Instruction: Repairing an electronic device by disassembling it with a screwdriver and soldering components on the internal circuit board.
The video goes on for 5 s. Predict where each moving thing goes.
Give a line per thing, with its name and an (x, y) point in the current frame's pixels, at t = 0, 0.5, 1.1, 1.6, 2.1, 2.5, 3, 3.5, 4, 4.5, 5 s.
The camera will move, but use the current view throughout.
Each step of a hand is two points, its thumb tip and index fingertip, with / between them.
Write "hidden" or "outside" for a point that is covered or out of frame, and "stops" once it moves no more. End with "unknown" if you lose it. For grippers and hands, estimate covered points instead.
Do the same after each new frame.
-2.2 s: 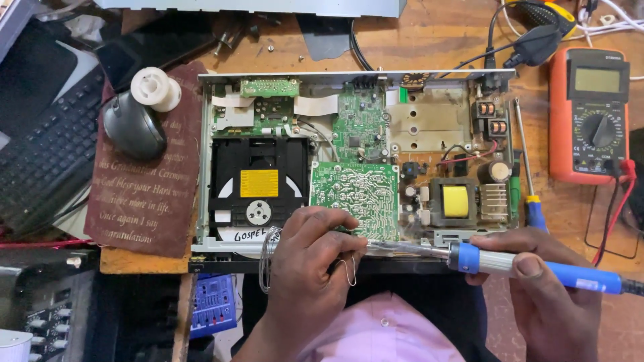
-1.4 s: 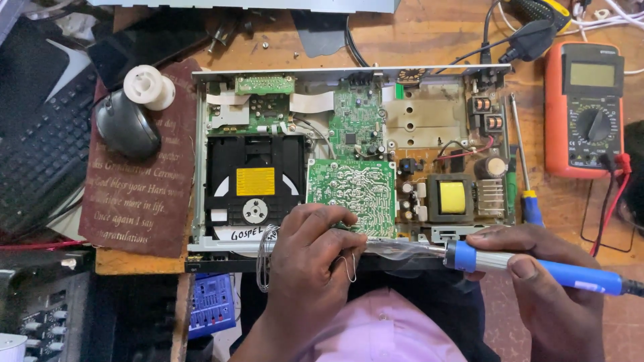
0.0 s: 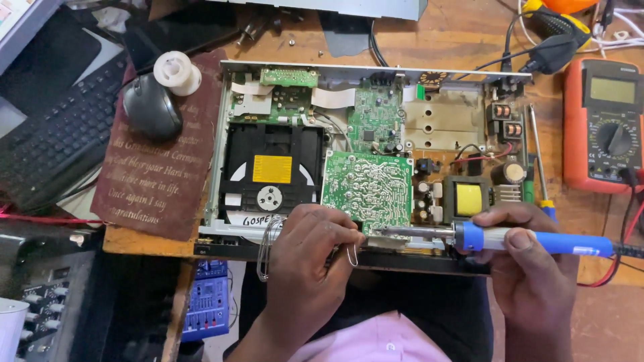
blue soldering iron: (494, 238) (494, 245) (494, 248) (495, 251) (517, 232) (508, 259) (502, 262) stops
coil of solder wire: (267, 246) (266, 252) (267, 250) (268, 246) (266, 230) (267, 242) (269, 248) (269, 248) (270, 248) (269, 241) (268, 242)
left hand: (358, 236)/(358, 241) (362, 228)/(358, 238) (365, 228)/(361, 237) (365, 223)/(361, 236) (353, 226)/(352, 225) (343, 238)/(365, 218) (374, 233)/(360, 249) (373, 229)/(362, 239) (375, 230)/(364, 238) (363, 234)/(363, 228) (363, 229)/(362, 225)
right hand: (516, 234)/(486, 217) (514, 238)/(488, 225) (515, 237)/(487, 230) (515, 238)/(489, 229) (543, 232)/(507, 214) (537, 257)/(504, 239) (524, 257)/(496, 244) (523, 259)/(496, 243) (521, 257)/(495, 243) (521, 265)/(498, 248) (521, 264)/(496, 243)

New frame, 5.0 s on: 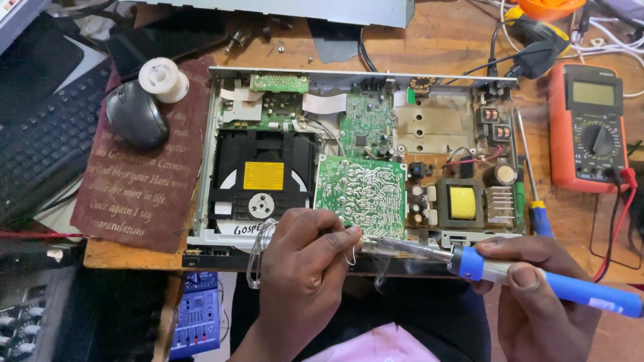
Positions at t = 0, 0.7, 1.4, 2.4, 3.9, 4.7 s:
blue soldering iron: (498, 271) (491, 271) (522, 239) (474, 221) (467, 220) (469, 218)
coil of solder wire: (258, 253) (257, 253) (262, 245) (263, 219) (259, 210) (258, 214)
left hand: (358, 237)/(356, 232) (356, 237)/(355, 234) (351, 241)/(356, 233) (347, 181)/(349, 173) (346, 183)/(347, 191) (344, 185)/(345, 196)
right hand: (520, 268)/(493, 247) (511, 266)/(487, 247) (550, 241)/(508, 218) (491, 218)/(467, 200) (478, 215)/(457, 205) (482, 215)/(460, 202)

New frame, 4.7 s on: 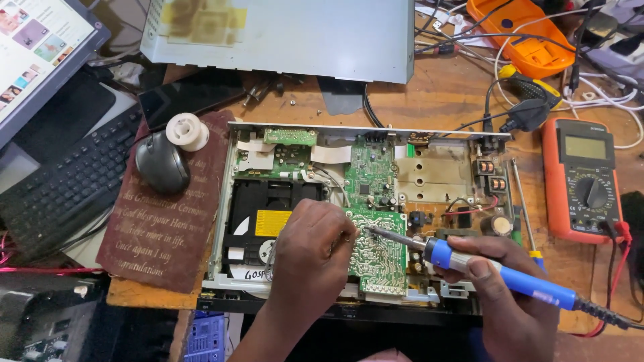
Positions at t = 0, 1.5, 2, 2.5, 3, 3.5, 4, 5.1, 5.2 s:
blue soldering iron: (465, 263) (465, 265) (467, 264) (467, 263) (465, 267) (480, 270) (469, 270) stops
left hand: (349, 229)/(351, 240) (347, 231)/(352, 241) (348, 230)/(354, 242) (349, 230)/(355, 243) (351, 236)/(358, 245) (344, 244)/(348, 248) (355, 237)/(369, 224) (354, 239)/(356, 246) (354, 239)/(356, 247)
right hand: (476, 262)/(457, 247) (479, 259)/(459, 246) (480, 259)/(459, 245) (480, 258)/(458, 247) (479, 264)/(458, 251) (496, 267)/(471, 251) (482, 267)/(463, 254) stops

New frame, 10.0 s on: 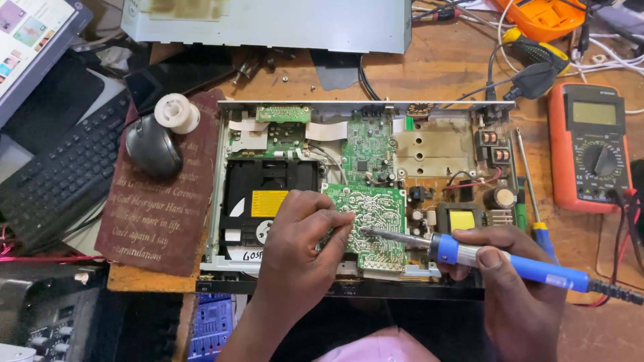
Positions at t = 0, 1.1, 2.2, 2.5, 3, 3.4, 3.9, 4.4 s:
blue soldering iron: (471, 255) (471, 254) (471, 254) (471, 253) (472, 253) (496, 252) (487, 257) (487, 255)
left hand: (353, 224)/(351, 218) (353, 224)/(350, 220) (356, 225)/(352, 221) (357, 225)/(353, 223) (350, 222)/(352, 214) (349, 227)/(350, 228) (362, 231)/(357, 236) (367, 229)/(359, 233)
right hand: (485, 252)/(461, 237) (484, 246)/(462, 234) (486, 245)/(462, 235) (488, 245)/(463, 232) (487, 249)/(462, 233) (516, 245)/(488, 231) (505, 249)/(479, 237) (503, 247)/(475, 237)

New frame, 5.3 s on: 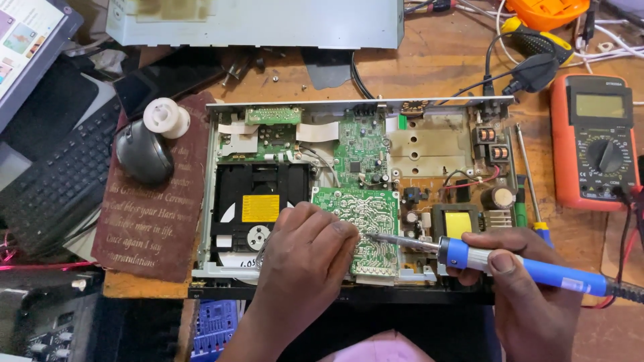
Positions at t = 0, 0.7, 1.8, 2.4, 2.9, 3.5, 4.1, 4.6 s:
blue soldering iron: (482, 259) (480, 259) (466, 260) stops
left hand: (359, 234)/(353, 236) (357, 235)/(353, 237) (334, 238)/(330, 248) (338, 236)/(334, 242) (339, 235)/(337, 239) (341, 235)/(339, 240) (346, 233)/(342, 238) (340, 233)/(336, 236)
right hand: (498, 251)/(472, 239) (496, 253)/(470, 239) (487, 257)/(459, 238) (483, 253)/(459, 238) stops

